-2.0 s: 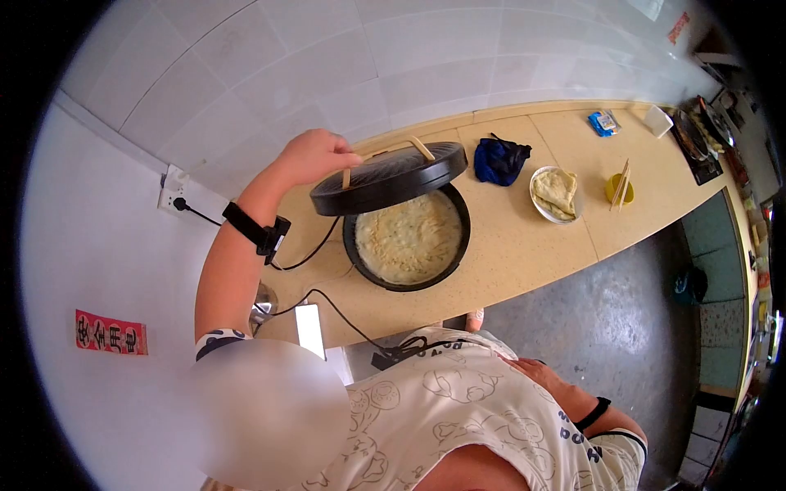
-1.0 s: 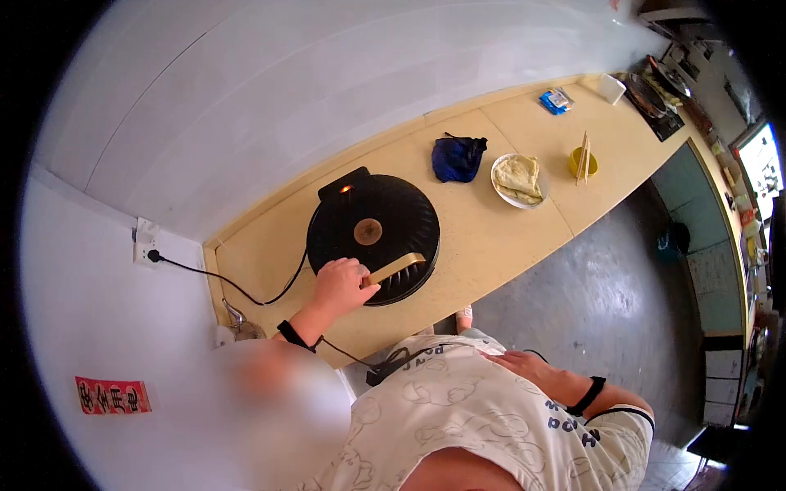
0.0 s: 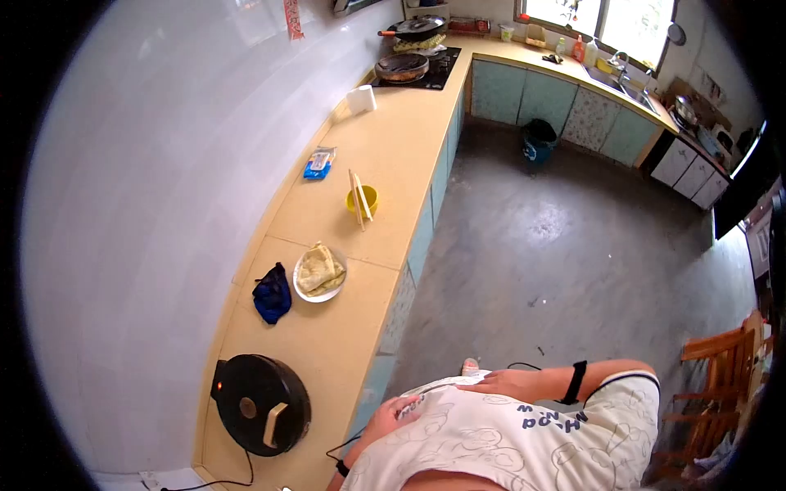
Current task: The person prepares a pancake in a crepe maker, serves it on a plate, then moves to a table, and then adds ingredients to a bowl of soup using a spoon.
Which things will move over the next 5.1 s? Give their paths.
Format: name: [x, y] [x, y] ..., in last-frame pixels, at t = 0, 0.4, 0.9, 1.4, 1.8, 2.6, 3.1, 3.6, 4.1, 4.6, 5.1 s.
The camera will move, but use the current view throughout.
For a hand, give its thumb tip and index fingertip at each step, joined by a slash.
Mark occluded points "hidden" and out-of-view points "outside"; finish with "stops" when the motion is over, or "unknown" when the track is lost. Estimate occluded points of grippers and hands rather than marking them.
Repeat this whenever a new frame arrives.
brown wooden chopsticks: [355, 199] [355, 199] [355, 201] [325, 227] [311, 301] [317, 271] [335, 267] stops
left hand: [417, 413]/[413, 395] [392, 279]/[395, 282] [354, 223]/[361, 229] [339, 259]/[346, 258] [335, 317]/[341, 314] [335, 302]/[342, 301] [334, 301]/[343, 302] [321, 314]/[333, 317] [342, 392]/[346, 393] [291, 442]/[281, 443] [271, 438]/[260, 436]
right hand: [493, 407]/[460, 384] [548, 371]/[530, 353] [558, 312]/[544, 301] [518, 192]/[502, 174] [500, 181]/[485, 168] [500, 190]/[486, 179] [494, 192]/[480, 181] [483, 197]/[469, 187] [415, 241]/[400, 241] [272, 340]/[268, 345] [230, 332]/[240, 339]

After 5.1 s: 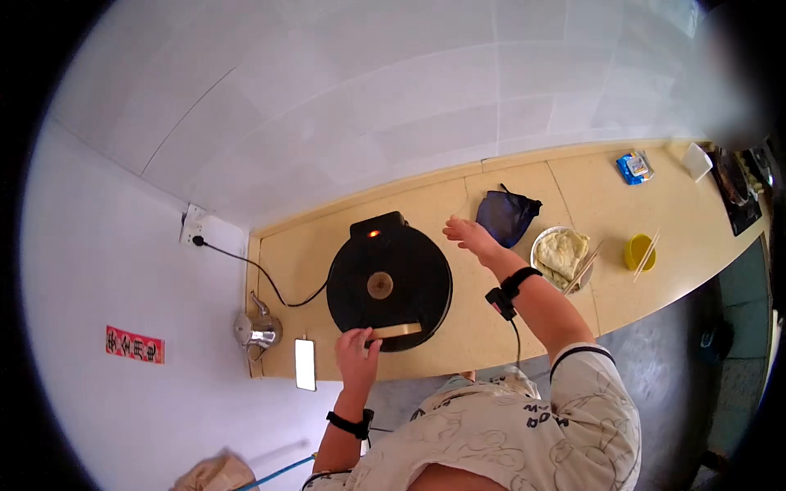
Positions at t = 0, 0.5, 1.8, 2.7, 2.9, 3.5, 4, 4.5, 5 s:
black crepe maker lid: [386, 286] [386, 286] [386, 286] [358, 233] [352, 199] [350, 173] stops
left hand: [378, 340]/[370, 329] [385, 335]/[372, 327] [371, 341]/[362, 327] [307, 220]/[305, 218] [300, 174]/[299, 182] [299, 131]/[303, 146] [283, 116]/[306, 136] stops
right hand: [453, 214]/[448, 222] [426, 209]/[420, 222] [477, 225]/[462, 226] [554, 357]/[543, 342] [558, 366]/[548, 351] [557, 359]/[547, 346] [542, 346]/[534, 335] [539, 355]/[532, 343] [537, 358]/[531, 345]

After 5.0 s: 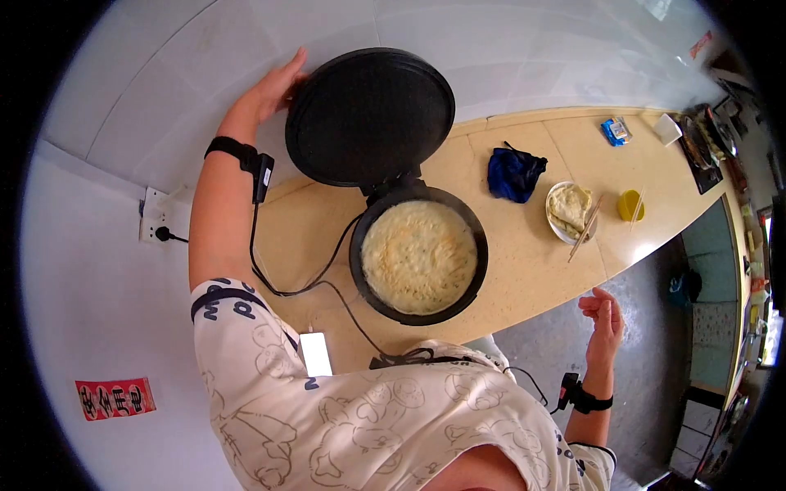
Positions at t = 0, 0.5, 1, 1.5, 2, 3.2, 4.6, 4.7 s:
brown wooden chopsticks: [585, 228] [585, 228] [585, 228] [585, 228] [591, 219] [660, 230] [575, 277] [558, 285]
left hand: [303, 46]/[317, 76] [296, 52]/[311, 77] [410, 63]/[403, 76] [670, 296]/[659, 292] [592, 239]/[583, 229] [663, 268]/[665, 272] [594, 314]/[596, 314] [579, 323]/[581, 322]
right hand: [606, 297]/[594, 288] [614, 303]/[603, 294] [649, 338]/[642, 327] [675, 383]/[677, 375] [684, 394]/[686, 388] [672, 263]/[664, 263] [612, 278]/[601, 263] [590, 268]/[580, 247]

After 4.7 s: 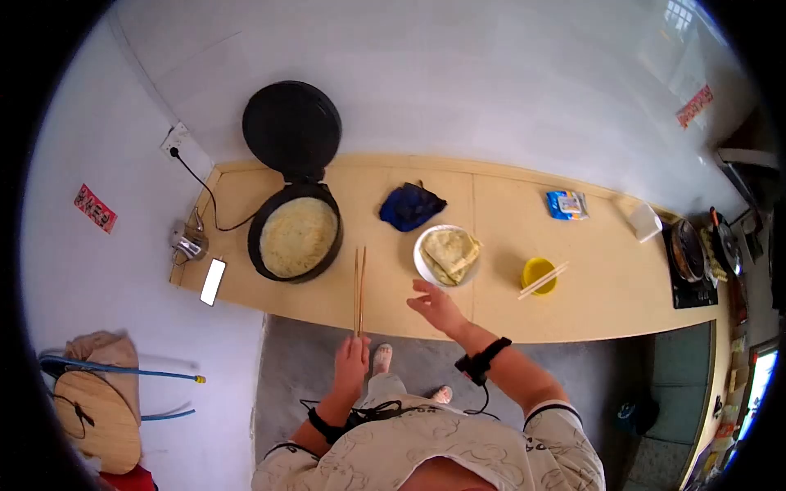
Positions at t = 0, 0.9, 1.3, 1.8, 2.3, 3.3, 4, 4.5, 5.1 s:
brown wooden chopsticks: [360, 292] [338, 243] [374, 247] [358, 241] [317, 265] [310, 276] [400, 248] [418, 247] [417, 242]
pale cream chopsticks: [543, 280] [543, 280] [543, 280] [543, 280] [543, 280] [543, 280] [543, 280] [544, 274] [557, 289]
dark blue cloth: [410, 206] [376, 265] [370, 281] [339, 267] [394, 221] [380, 221] stops
left hand: [358, 334]/[369, 340] [322, 276]/[330, 283] [353, 279]/[358, 283] [329, 292]/[330, 291] [294, 304]/[297, 314] [301, 310]/[289, 324] [400, 281]/[400, 292] [424, 274]/[422, 280] [423, 271]/[421, 272]
right hand: [410, 298]/[417, 278] [360, 285]/[362, 264] [388, 268]/[367, 267] [336, 252]/[338, 252] [394, 203]/[391, 203] [381, 208]/[388, 212] [546, 303]/[550, 298] [542, 277]/[540, 274] [551, 282]/[550, 288]

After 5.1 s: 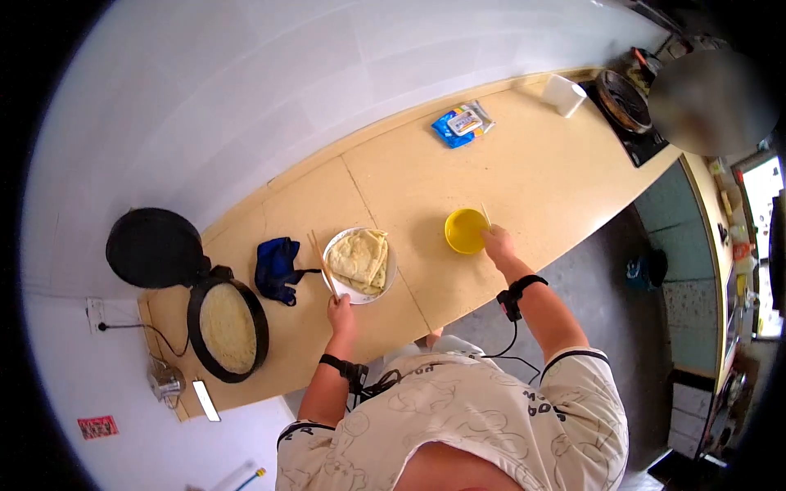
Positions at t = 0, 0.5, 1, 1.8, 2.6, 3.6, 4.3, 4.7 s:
brown wooden chopsticks: [324, 265] [337, 243] [339, 229] [336, 203] [314, 193] [301, 193] [640, 444] [667, 456]
pale cream chopsticks: [493, 230] [519, 328] [396, 401] [311, 389] [294, 375] [291, 385] outside outside
white plate of folded pancakes: [359, 264] [384, 275] [339, 278] [318, 255] [306, 247] [298, 252] [590, 477] [633, 481]
small yellow bowl: [467, 231] [495, 312] [378, 385] [309, 365] [283, 351] [276, 355] outside outside
left hand: [346, 291]/[346, 290] [343, 288]/[345, 285] [320, 260]/[322, 259] [314, 226]/[317, 225] [298, 223]/[299, 220] [293, 225]/[291, 221] [587, 436]/[588, 433] [642, 458]/[642, 456]
right hand: [481, 227]/[486, 232] [509, 310]/[505, 307] [391, 391]/[395, 387] [312, 379]/[318, 379] [287, 366]/[297, 372] [280, 379]/[295, 381] outside outside

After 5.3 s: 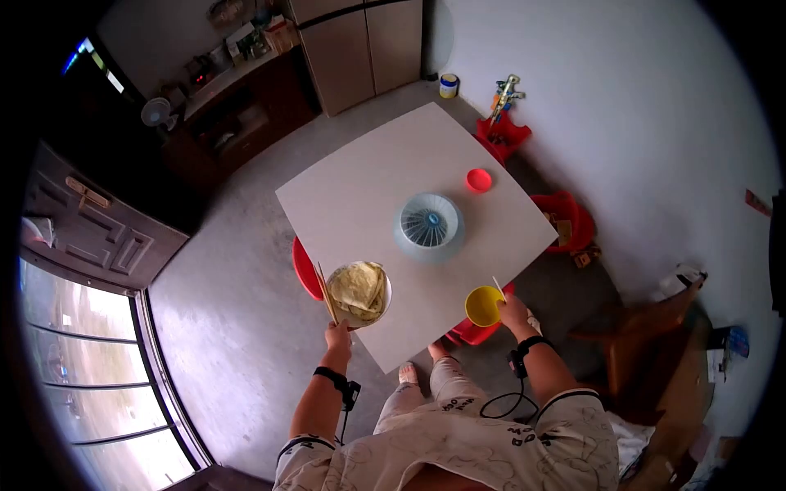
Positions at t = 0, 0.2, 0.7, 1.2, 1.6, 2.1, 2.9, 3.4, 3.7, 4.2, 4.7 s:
brown wooden chopsticks: [325, 293] [331, 273] [341, 241] [348, 217] [358, 220] [380, 231] [328, 212] [231, 340] [242, 478] hidden hidden
pale cream chopsticks: [502, 293] [486, 278] [458, 272] [449, 273] [439, 272] [475, 240] [464, 246] [464, 237] [463, 288] [364, 484] outside
white plate of folded pancakes: [357, 293] [360, 267] [367, 228] [373, 208] [378, 200] [378, 200] [378, 200] [378, 200] [378, 200] hidden hidden
small yellow bowl: [485, 306] [475, 295] [450, 292] [444, 292] [434, 291] [424, 286] [424, 286] [424, 286] [424, 286] hidden hidden
light blue mesh food cover: [429, 226] [429, 226] [429, 226] [429, 226] [429, 226] [429, 226] [392, 186] [280, 290] [262, 425] outside hidden
white bowl of dark soup: [429, 221] [429, 221] [429, 221] [429, 221] [429, 221] [429, 221] [427, 225] [425, 223] [394, 271] outside outside
left hand: [346, 318]/[344, 319] [352, 291]/[350, 294] [361, 255]/[360, 258] [365, 232]/[364, 236] [372, 234]/[375, 238] [389, 248]/[389, 248] [348, 227]/[355, 218] [260, 346]/[263, 330] [272, 471]/[270, 464] outside unknown
right hand: [498, 298]/[502, 298] [487, 283]/[490, 280] [461, 276]/[463, 274] [452, 276]/[453, 274] [442, 277]/[441, 272] [466, 228]/[467, 238] [450, 235]/[456, 241] [447, 229]/[449, 229] [420, 262]/[415, 256] outside outside

